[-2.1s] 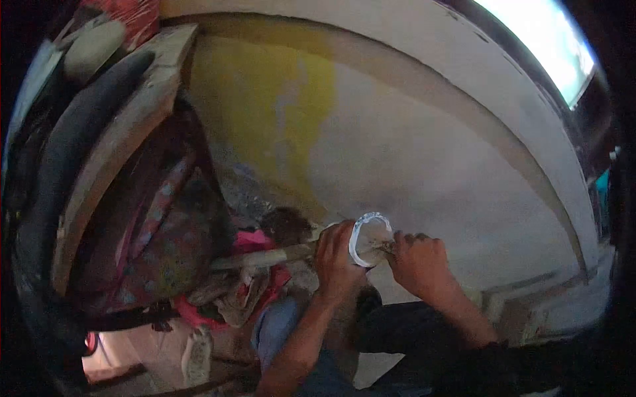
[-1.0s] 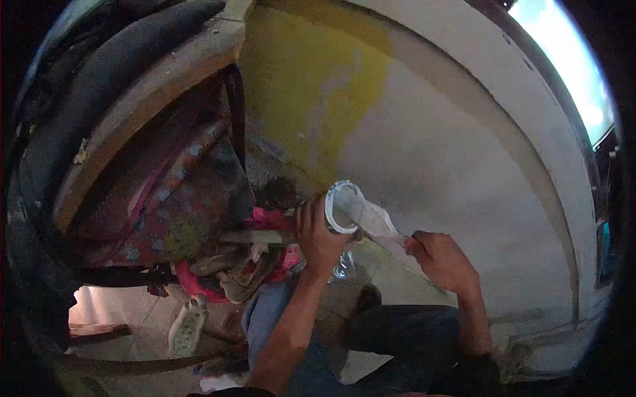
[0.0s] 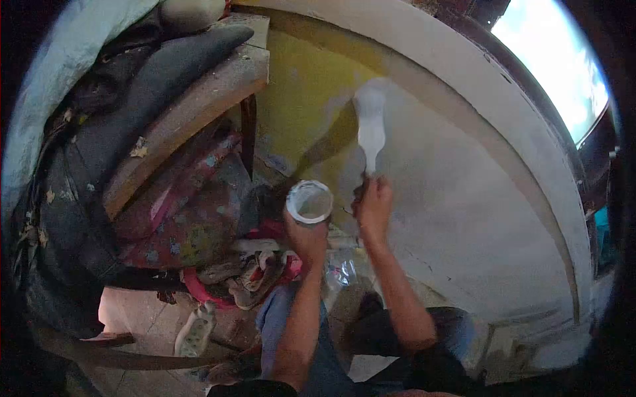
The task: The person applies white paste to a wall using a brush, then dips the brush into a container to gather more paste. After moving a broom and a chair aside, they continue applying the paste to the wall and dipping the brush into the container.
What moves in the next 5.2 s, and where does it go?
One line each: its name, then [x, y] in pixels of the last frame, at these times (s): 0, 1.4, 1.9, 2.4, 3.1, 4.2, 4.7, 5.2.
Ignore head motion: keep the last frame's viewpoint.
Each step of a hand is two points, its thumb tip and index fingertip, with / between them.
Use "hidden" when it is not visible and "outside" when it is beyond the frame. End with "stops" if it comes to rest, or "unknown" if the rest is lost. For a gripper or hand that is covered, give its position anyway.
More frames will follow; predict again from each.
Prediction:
paint brush coated in white paste: [372, 139] [381, 97] [382, 106] [343, 189] [333, 178] [340, 118] [331, 173] [334, 208]
white-rimmed paste container: [309, 203] [290, 203] [291, 204] [281, 203] stops
left hand: [329, 209]/[296, 195] [310, 208]/[274, 197] [305, 207]/[274, 197] [300, 207]/[265, 197] [305, 205]/[270, 196] [301, 206]/[269, 194] stops
right hand: [366, 178]/[360, 181] [375, 128]/[364, 128] [377, 136]/[363, 141] [341, 206]/[337, 211] [332, 189]/[327, 195] [342, 145]/[332, 146] [332, 183]/[328, 188] [336, 217]/[331, 218]

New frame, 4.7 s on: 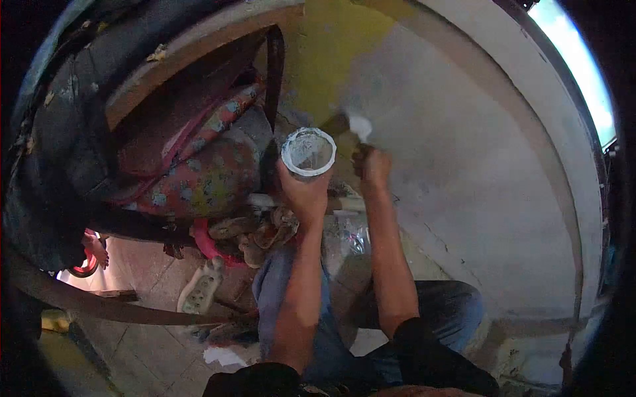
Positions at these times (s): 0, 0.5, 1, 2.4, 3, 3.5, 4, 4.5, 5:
paint brush coated in white paste: [362, 131] [360, 174] [401, 115] [382, 139] [373, 156] [362, 172] [347, 183] [377, 95] [357, 161]
right hand: [362, 142]/[357, 147] [361, 183]/[356, 184] [392, 153]/[380, 158] [375, 170]/[368, 171] [369, 171]/[364, 169] [366, 179]/[360, 175] [354, 187]/[349, 187] [390, 120]/[377, 120] [357, 173]/[352, 179]

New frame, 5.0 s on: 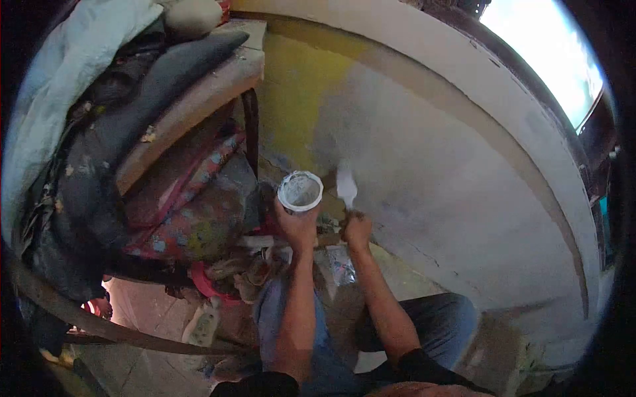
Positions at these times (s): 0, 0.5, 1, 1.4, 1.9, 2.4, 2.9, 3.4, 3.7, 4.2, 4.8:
paint brush coated in white paste: [348, 192] [396, 100] [368, 173] [380, 85] [362, 151] [381, 103] [360, 123] [339, 170] [371, 82] [356, 143] [351, 172]
right hand: [350, 203]/[345, 210] [390, 134]/[378, 138] [367, 190]/[362, 197] [384, 110]/[372, 118] [366, 169]/[359, 177] [380, 136]/[374, 144] [362, 152]/[356, 162] [343, 181]/[342, 186] [369, 114]/[363, 131] [364, 170]/[355, 174] [358, 187]/[351, 188]

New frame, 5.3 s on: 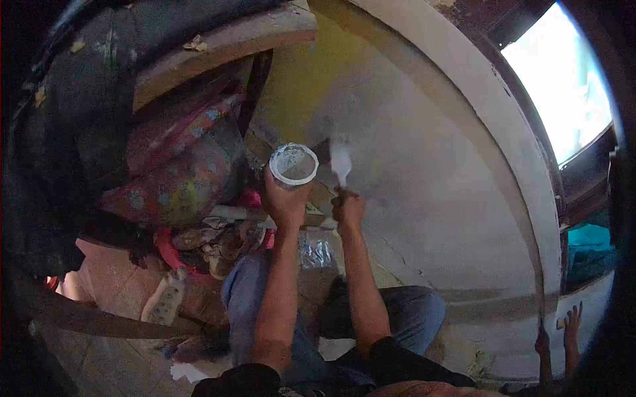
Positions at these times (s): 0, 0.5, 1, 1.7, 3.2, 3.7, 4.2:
paint brush coated in white paste: [342, 169] [373, 108] [365, 120] [336, 154] [318, 191] [369, 124] [370, 110]
right hand: [344, 184]/[338, 185] [368, 139]/[359, 143] [370, 147]/[360, 148] [342, 166]/[335, 169] [321, 194]/[322, 193] [369, 152]/[359, 161] [368, 142]/[358, 148]

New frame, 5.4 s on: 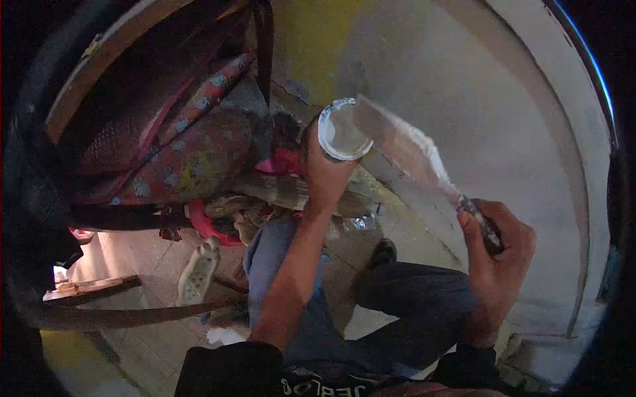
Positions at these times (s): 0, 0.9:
paint brush coated in white paste: [427, 166] [409, 171]
white-rimmed paste container: [342, 131] [399, 163]
left hand: [359, 150]/[326, 114] [409, 183]/[392, 141]
right hand: [464, 211]/[473, 204] [418, 180]/[422, 169]

